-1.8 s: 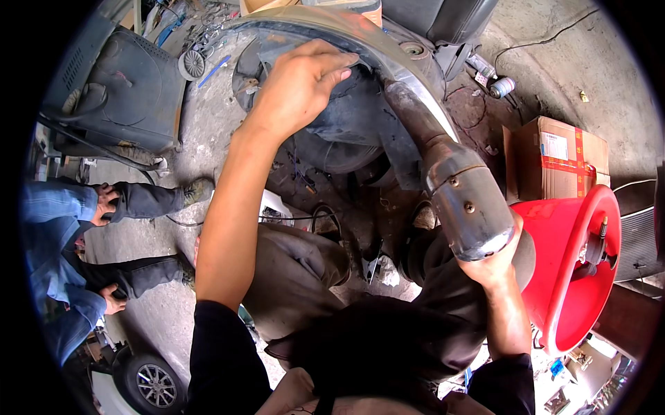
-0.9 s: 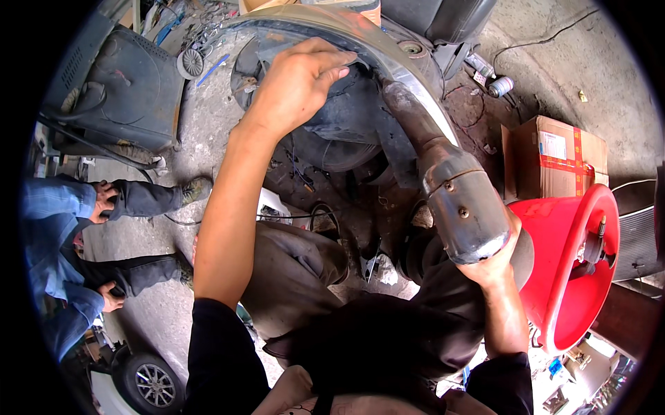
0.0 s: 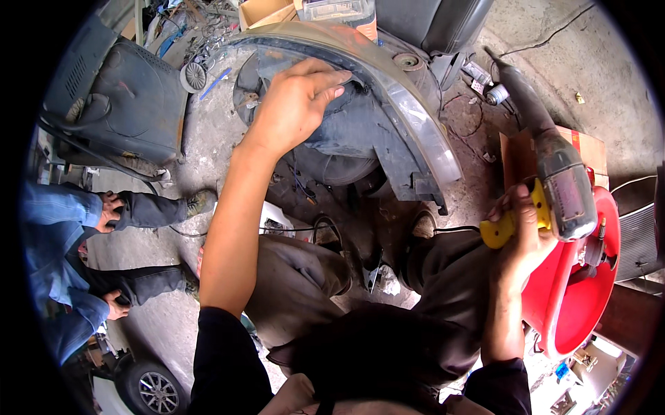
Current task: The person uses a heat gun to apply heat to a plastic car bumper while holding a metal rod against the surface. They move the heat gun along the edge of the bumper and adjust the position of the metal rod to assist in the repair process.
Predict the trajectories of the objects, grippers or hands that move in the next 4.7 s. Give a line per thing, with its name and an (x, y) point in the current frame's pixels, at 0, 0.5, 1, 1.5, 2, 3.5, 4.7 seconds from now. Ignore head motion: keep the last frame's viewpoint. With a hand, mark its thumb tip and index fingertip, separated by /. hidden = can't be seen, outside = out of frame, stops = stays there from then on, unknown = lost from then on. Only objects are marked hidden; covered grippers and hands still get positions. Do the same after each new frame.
metal heat gun with yellow handle: (556, 166) (571, 168) (565, 165) (565, 164) (564, 164) (539, 152) (427, 56)
left hand: (336, 91)/(346, 76) (336, 91)/(342, 75) (349, 91)/(348, 66) (356, 91)/(355, 75) (361, 96)/(359, 73) (351, 85)/(353, 76) (353, 83)/(355, 75)
right hand: (520, 187)/(522, 184) (541, 188)/(543, 186) (535, 190)/(538, 182) (533, 190)/(537, 181) (532, 193)/(539, 182) (512, 194)/(515, 180) (428, 111)/(450, 80)

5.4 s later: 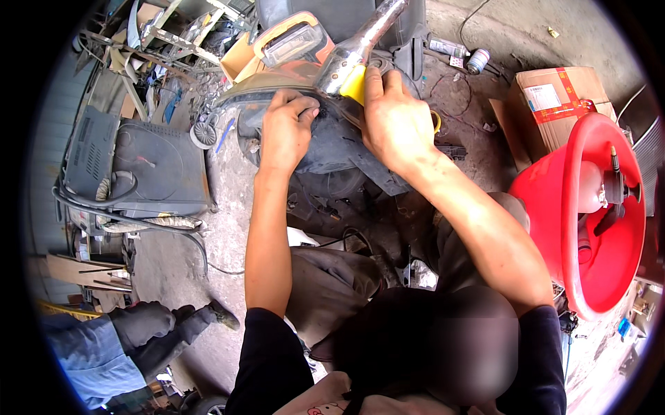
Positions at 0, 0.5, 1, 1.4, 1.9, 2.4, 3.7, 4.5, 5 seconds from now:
metal heat gun with yellow handle: (349, 60) (349, 60) (348, 60) (345, 61) (340, 55) (334, 52) (350, 59) stops
left hand: (315, 110)/(314, 103) (315, 110)/(314, 102) (321, 111)/(314, 101) (323, 111)/(312, 100) (297, 108)/(288, 95) (290, 104)/(277, 85) (307, 89)/(304, 86) (312, 97)/(302, 91) (318, 116)/(309, 91)
right hand: (377, 117)/(379, 75) (376, 119)/(378, 79) (376, 119)/(379, 78) (374, 119)/(378, 76) (344, 117)/(357, 82) (338, 117)/(352, 80) (380, 114)/(385, 70) (379, 117)/(382, 74) (378, 116)/(382, 75)

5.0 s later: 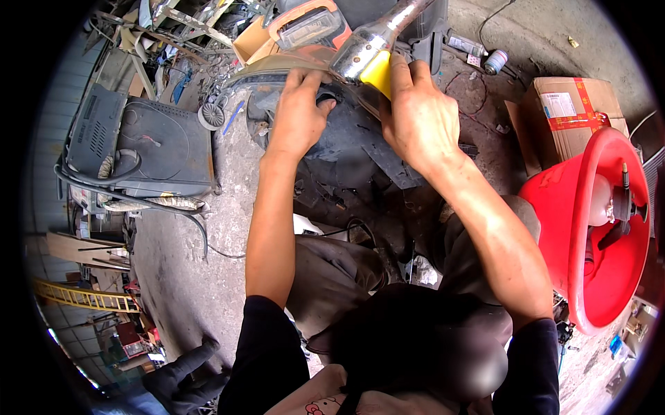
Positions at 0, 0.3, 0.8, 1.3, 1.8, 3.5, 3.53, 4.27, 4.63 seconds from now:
metal heat gun with yellow handle: (369, 47) (370, 46) (372, 44) (388, 38) (385, 41) (392, 39) (393, 39) (393, 37) (401, 44)
left hand: (332, 101)/(325, 76) (332, 102)/(326, 78) (332, 101)/(329, 78) (320, 92)/(310, 72) (371, 132)/(355, 124) (341, 124)/(327, 113) (336, 123)/(322, 114) (328, 98)/(329, 87) (330, 96)/(332, 90)
right hand: (396, 107)/(402, 64) (396, 105)/(403, 65) (396, 101)/(406, 64) (403, 94)/(415, 54) (399, 89)/(412, 52) (403, 88)/(417, 51) (403, 88)/(417, 51) (408, 91)/(424, 65) (422, 91)/(434, 51)

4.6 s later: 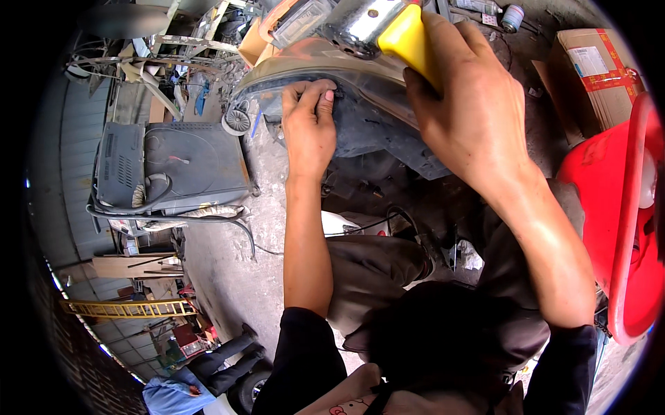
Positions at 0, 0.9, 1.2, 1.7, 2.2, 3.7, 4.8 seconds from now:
metal heat gun with yellow handle: (376, 21) (388, 23) (390, 20) (387, 23) (388, 24) (383, 17) (333, 38)
left hand: (329, 93)/(330, 86) (329, 95)/(334, 86) (329, 96)/(334, 86) (331, 95)/(334, 86) (333, 99)/(333, 87) (337, 97)/(302, 67) (340, 92)/(314, 73)
right hand: (418, 73)/(420, 19) (443, 81)/(451, 35) (446, 78)/(455, 34) (443, 80)/(451, 33) (445, 81)/(454, 31) (421, 65)/(418, 20) (379, 82)/(365, 40)

